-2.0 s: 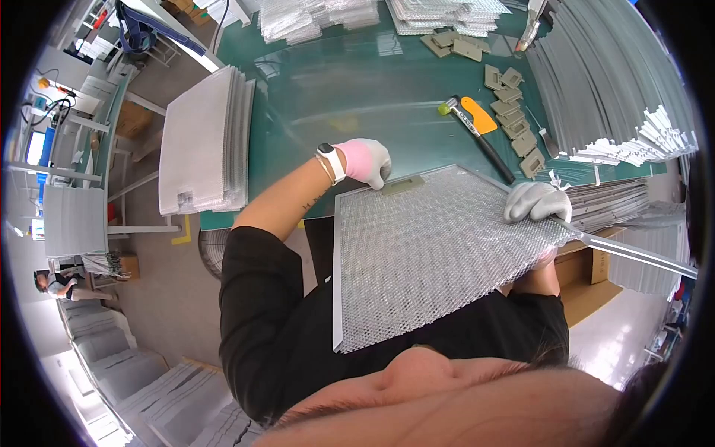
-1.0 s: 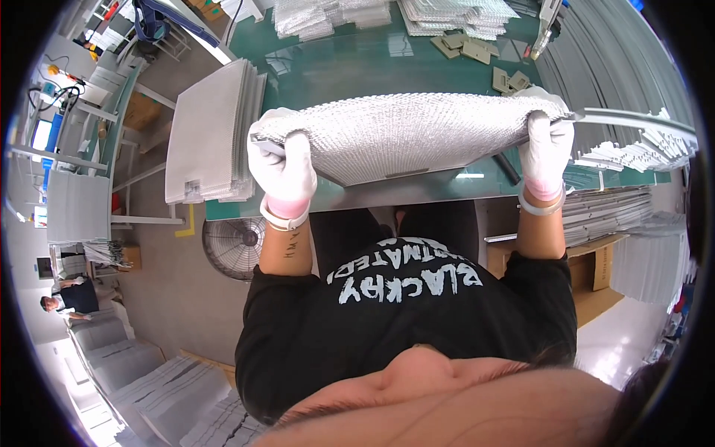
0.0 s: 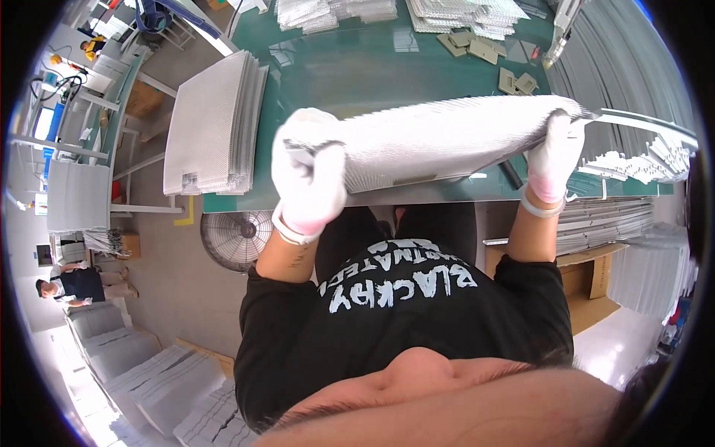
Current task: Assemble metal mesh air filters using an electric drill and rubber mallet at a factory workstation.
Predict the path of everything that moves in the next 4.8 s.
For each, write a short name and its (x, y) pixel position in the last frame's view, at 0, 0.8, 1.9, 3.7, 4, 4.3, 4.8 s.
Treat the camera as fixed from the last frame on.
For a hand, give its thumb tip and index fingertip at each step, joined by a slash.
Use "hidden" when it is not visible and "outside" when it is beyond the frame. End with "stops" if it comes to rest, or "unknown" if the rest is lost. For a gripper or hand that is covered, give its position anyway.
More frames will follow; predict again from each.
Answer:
framed metal mesh filter: (425, 142) (416, 235) (419, 117) (411, 128) (404, 127) (403, 132) (402, 97)
left hand: (330, 141)/(325, 129) (334, 300)/(326, 284) (299, 101)/(287, 78) (319, 74)/(294, 56) (317, 74)/(295, 55) (322, 82)/(299, 64) (280, 65)/(261, 47)
right hand: (555, 108)/(545, 98) (530, 241)/(531, 226) (540, 96)/(583, 32) (461, 91)/(396, 51) (463, 92)/(396, 54) (457, 92)/(394, 56) (544, 94)/(556, 61)

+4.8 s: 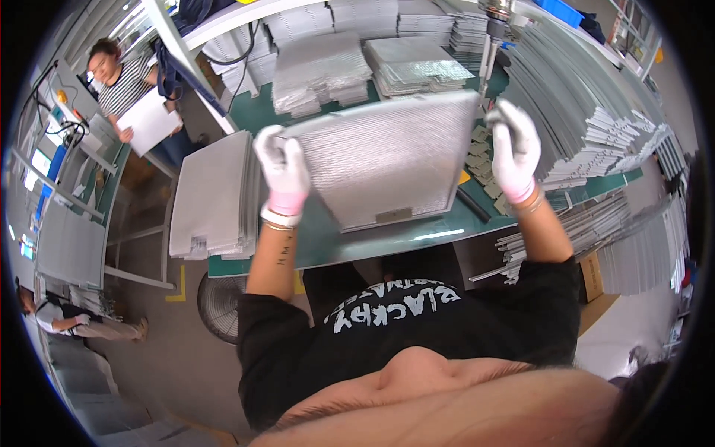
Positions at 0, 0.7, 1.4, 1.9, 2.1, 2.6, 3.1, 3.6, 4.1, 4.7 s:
framed metal mesh filter: (382, 162) (318, 169) (327, 170) (327, 166) (324, 168) (322, 184) (325, 168) (323, 166) (320, 166) (310, 176)
rubber mallet with black handle: (468, 201) (475, 170) (510, 107) (486, 125) (473, 133) (454, 179) (462, 179) stops
orange electric drill with feeder attachment: (496, 20) (496, 20) (496, 20) (496, 20) (496, 20) (496, 20) (474, 47) (420, 40) (414, 53) (411, 74)
left hand: (291, 142)/(277, 126) (420, 164)/(428, 126) (423, 139)/(408, 105) (425, 138)/(406, 97) (424, 141)/(405, 102) (425, 165)/(412, 166) (424, 142)/(412, 147) (424, 139)/(413, 140) (425, 145)/(419, 134) (423, 155)/(420, 143)
right hand: (482, 135)/(484, 108) (479, 200)/(478, 184) (524, 158)/(516, 118) (507, 173)/(502, 133) (495, 182)/(484, 142) (469, 186)/(469, 163) outside outside (403, 7)/outside (413, 19)/(373, 16)

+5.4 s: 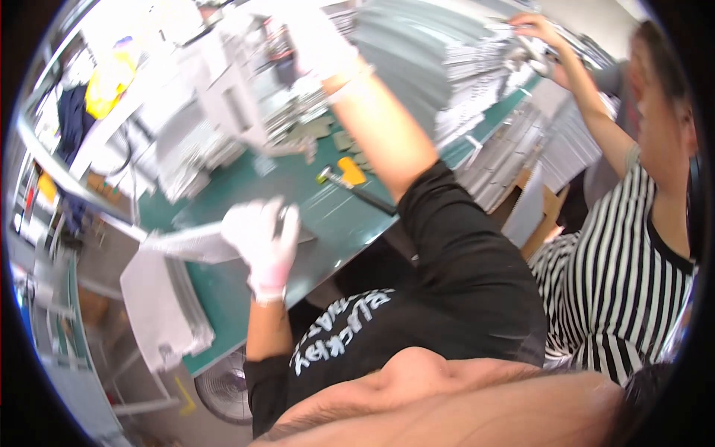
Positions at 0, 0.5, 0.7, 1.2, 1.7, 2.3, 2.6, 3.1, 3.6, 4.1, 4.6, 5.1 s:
framed metal mesh filter: (218, 242) (282, 259) (282, 259) (282, 256) (302, 279) (318, 275) (341, 278) (347, 275) (338, 279) (334, 281) (336, 282) (340, 284)
orange electric drill with feeder attachment: (268, 61) (265, 67) (261, 68) (268, 63) (260, 76) (259, 70) (253, 98) (252, 110) (277, 161) (281, 176) (272, 176) (287, 188)
left hand: (291, 214)/(282, 207) (310, 323)/(306, 321) (281, 289)/(270, 277) (259, 241)/(240, 228) (257, 243)/(250, 237) (269, 264)/(263, 263) (290, 281)/(285, 276) (300, 278)/(287, 276) (321, 282)/(305, 277) (323, 286)/(307, 287) (322, 287)/(310, 277) (327, 285)/(315, 271)
right hand: (254, 3)/(250, 0) (250, 55)/(249, 32) (245, 57)/(243, 35) (253, 56)/(254, 31) (247, 72)/(247, 47) (249, 72)/(252, 45) (241, 99)/(242, 74) (243, 114)/(239, 87) (257, 96)/(251, 126) (289, 106)/(270, 148) (241, 147)/(245, 171) (267, 201)/(238, 168)

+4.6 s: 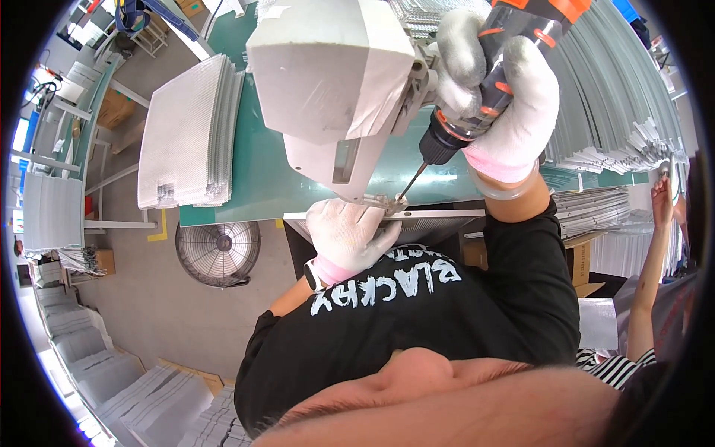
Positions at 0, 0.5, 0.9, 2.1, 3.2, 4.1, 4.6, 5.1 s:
framed metal mesh filter: (408, 228) (411, 234) (416, 238) (342, 126) (397, 115) (344, 80) (313, 81) (314, 86)
rubber mallet with black handle: (489, 140) (489, 140) (489, 140) (489, 140) (467, 138) (485, 152) (535, 89) (597, 77)
orange electric drill with feeder attachment: (464, 89) (449, 107) (452, 114) hidden (569, 24) stops
left hand: (389, 223)/(385, 207) (397, 226)/(396, 205) (399, 228)/(399, 210) (297, 32)/(283, 34) (402, 89)/(407, 76) (414, 74)/(418, 64) (431, 89)/(421, 61) (432, 91)/(418, 48)
right hand: (521, 44)/(459, 62) (443, 117)/(419, 44) (445, 148)/(413, 68) unknown

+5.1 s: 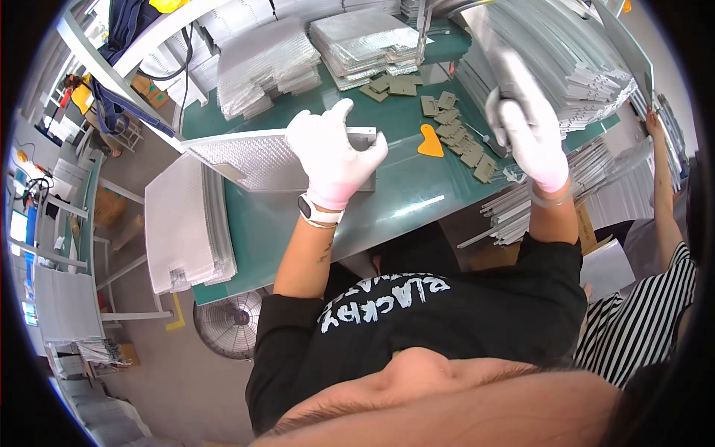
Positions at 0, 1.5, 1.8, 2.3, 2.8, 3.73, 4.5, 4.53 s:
framed metal mesh filter: (279, 160) (315, 193) (315, 198) (315, 199) (315, 198) (313, 197) (304, 143) (305, 142)
rubber mallet with black handle: (497, 61) (435, 129) (425, 147) (409, 158) (425, 148) (461, 177) stops
left hand: (375, 134)/(351, 103) (390, 162)/(378, 142) (383, 172)/(369, 140) (383, 171)/(370, 140) (385, 170)/(371, 141) (379, 162)/(367, 144) (430, 205)/(428, 186) (435, 205)/(433, 188)
right hand: (490, 114)/(474, 69) (441, 155)/(435, 125) (427, 173)/(423, 144) (420, 180)/(411, 153) (437, 169)/(428, 146) (347, 258)/(337, 248) (337, 249)/(326, 239) (341, 250)/(331, 241)

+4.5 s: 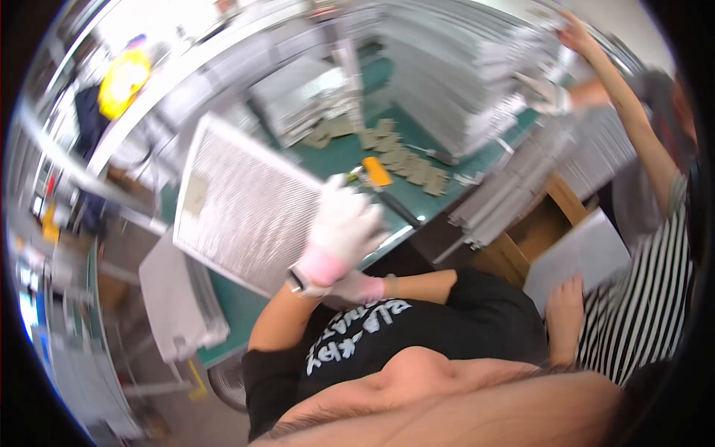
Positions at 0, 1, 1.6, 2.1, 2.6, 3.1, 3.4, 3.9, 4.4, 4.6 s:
framed metal mesh filter: (255, 207) (274, 209) (272, 177) (275, 177) (263, 224) (274, 227) (270, 220) (269, 234) (275, 232) (275, 231)
framed metal mesh filter: hidden hidden hidden hidden (478, 18) (478, 18) (478, 18) (464, 16) (474, 16) (460, 14)
left hand: (380, 235)/(372, 220) (395, 222)/(383, 212) (328, 249)/(276, 214) (275, 265)/(245, 231) (246, 296)/(235, 279) (247, 294)/(232, 284) (248, 294)/(230, 283) (247, 297)/(237, 285) (250, 295)/(241, 283) (251, 293)/(241, 280)
right hand: (314, 294)/(305, 288) (340, 289)/(332, 286) (343, 203)/(323, 190) (337, 215)/(324, 208) (330, 255)/(317, 223) (335, 235)/(332, 202) (344, 222)/(344, 186) (449, 43)/(440, 45) (487, 54)/(475, 61) (531, 33)/(555, 20)

